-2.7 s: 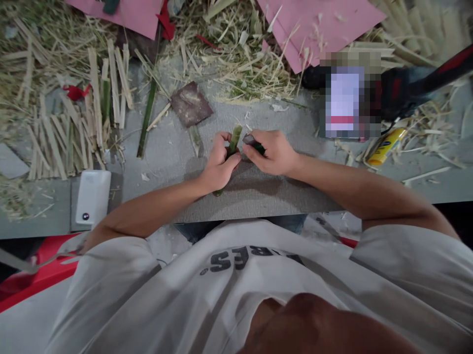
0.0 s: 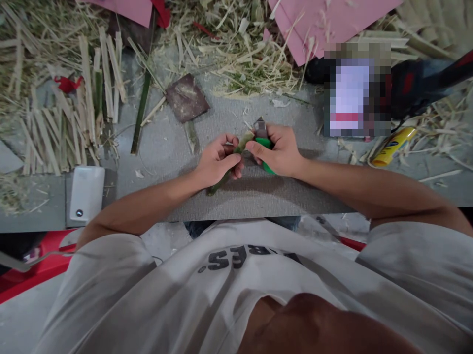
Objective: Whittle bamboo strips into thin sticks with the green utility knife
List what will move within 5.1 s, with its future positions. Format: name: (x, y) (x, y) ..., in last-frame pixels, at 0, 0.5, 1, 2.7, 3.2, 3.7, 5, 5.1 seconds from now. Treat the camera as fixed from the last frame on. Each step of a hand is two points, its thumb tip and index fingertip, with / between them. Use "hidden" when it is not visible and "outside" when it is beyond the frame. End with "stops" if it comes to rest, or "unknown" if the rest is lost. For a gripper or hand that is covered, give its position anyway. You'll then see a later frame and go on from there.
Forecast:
green utility knife: (264, 144) (265, 148) (261, 163) (265, 169) (263, 171) (261, 170) (259, 161) (260, 161)
green bamboo strip: (229, 163) (229, 163) (225, 162) hidden hidden (225, 156) (238, 118) (238, 116)
left hand: (246, 157)/(235, 149) (245, 155)/(234, 148) (238, 152)/(231, 144) unknown
right hand: (244, 145)/(253, 151) (245, 140)/(251, 147) (250, 137)/(247, 157) (238, 158)/(248, 168) (237, 159)/(247, 170) (237, 152)/(246, 165) (233, 171)/(250, 168) (235, 172)/(250, 168)

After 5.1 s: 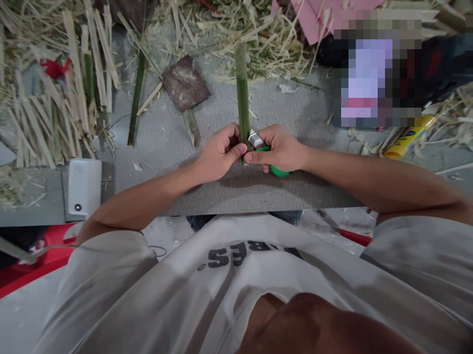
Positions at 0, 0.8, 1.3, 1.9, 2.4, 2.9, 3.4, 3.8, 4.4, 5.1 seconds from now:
green utility knife: (265, 152) (269, 151) (269, 151) (292, 136) (285, 141) (285, 147) (288, 130) (286, 134) (284, 137) (279, 142)
green bamboo strip: (242, 102) (242, 98) (241, 97) (223, 92) (229, 101) (226, 99) (247, 115) (259, 125) stops
thin pale bamboo stick: hidden hidden (248, 110) (272, 69) (253, 93) (261, 105) (264, 89) stops
left hand: (255, 147)/(240, 146) (247, 150)/(239, 145) (241, 148)/(236, 144) (236, 129)/(229, 136) (232, 111)/(223, 139) (229, 112)/(223, 141) (241, 141)/(234, 156) (247, 154)/(240, 166) stops
right hand: (239, 164)/(255, 161) (248, 168)/(261, 162) (248, 166)/(265, 163) (273, 149)/(287, 151) (266, 126)/(275, 139) (269, 125)/(279, 135) (260, 114)/(272, 126) (260, 121)/(271, 127) (255, 137)/(264, 136) (250, 145)/(265, 144)

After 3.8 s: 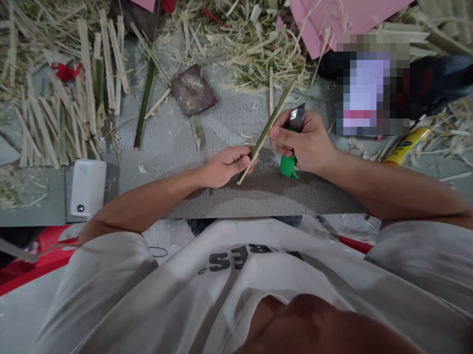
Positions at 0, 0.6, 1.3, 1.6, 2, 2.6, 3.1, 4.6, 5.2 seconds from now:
green utility knife: (292, 142) (290, 144) (285, 149) (284, 152) (284, 152) (283, 153) (284, 151) (280, 159) (287, 144)
green bamboo strip: (266, 132) (265, 130) (268, 131) (267, 124) (271, 126) (268, 126) (237, 140) (228, 170) (226, 169)
left hand: (254, 159)/(245, 170) (253, 160)/(244, 171) (255, 160)/(246, 172) (255, 160)/(248, 171) (258, 162)/(247, 173) (260, 165)/(250, 170) (258, 162)/(257, 160) (251, 163)/(254, 157) (250, 161)/(254, 154)
right hand: (268, 129)/(276, 135) (263, 144)/(270, 142) (258, 151)/(270, 150) (258, 156)/(262, 155) (253, 163)/(265, 157) (252, 163)/(262, 159) (255, 153)/(268, 155) (258, 158)/(256, 163) (261, 144)/(266, 149)

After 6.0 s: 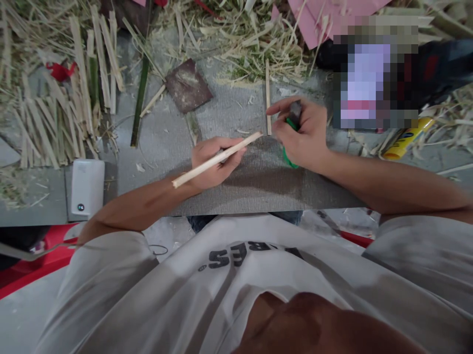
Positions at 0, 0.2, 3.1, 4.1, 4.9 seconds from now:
green utility knife: (291, 130) hidden (262, 120) (239, 144) (246, 137)
green bamboo strip: (217, 160) (207, 148) (198, 115) (210, 128) (205, 131)
left hand: (243, 152)/(244, 144) (241, 149)/(239, 146) (189, 113)/(179, 92) (211, 113)/(187, 122) (198, 130)/(182, 126)

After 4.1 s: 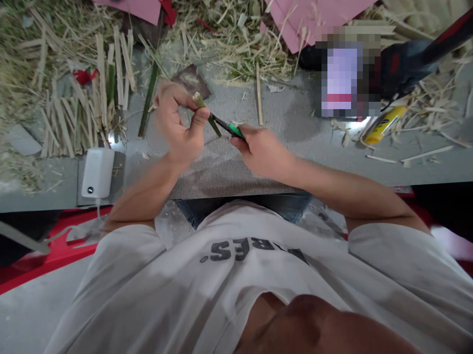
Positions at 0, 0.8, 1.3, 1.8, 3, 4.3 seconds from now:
green utility knife: (233, 130) (240, 126) hidden hidden (255, 133) (258, 137)
green bamboo strip: (208, 115) (202, 113) (192, 112) (216, 126) (228, 132) (237, 130)
left hand: (208, 101)/(187, 109) (196, 109)/(183, 111) (179, 102)/(169, 102) (212, 89)/(213, 107) (239, 127)/(232, 122) (244, 139)/(240, 128)
right hand: (233, 141)/(237, 146) (241, 136)/(237, 130) unknown

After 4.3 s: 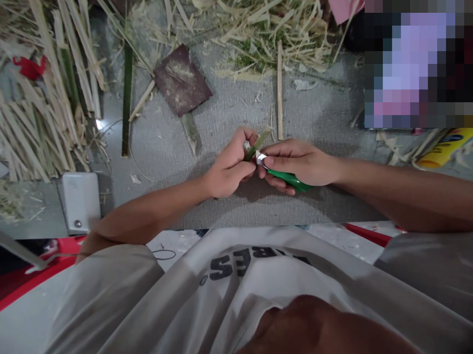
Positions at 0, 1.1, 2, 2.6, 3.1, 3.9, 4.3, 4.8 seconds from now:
left hand: (260, 168)/(254, 150) (269, 168)/(255, 158) (269, 172)/(256, 157) (268, 170)/(254, 156) (266, 165)/(254, 156) (266, 167)/(254, 156) (263, 163)/(253, 156) (266, 174)/(252, 156)
right hand: (260, 162)/(263, 178) (259, 157)/(265, 176) (258, 164)/(269, 179) (252, 165)/(265, 177) (250, 164)/(267, 177) (252, 164)/(267, 179) (252, 159)/(264, 179) (257, 164)/(267, 179)

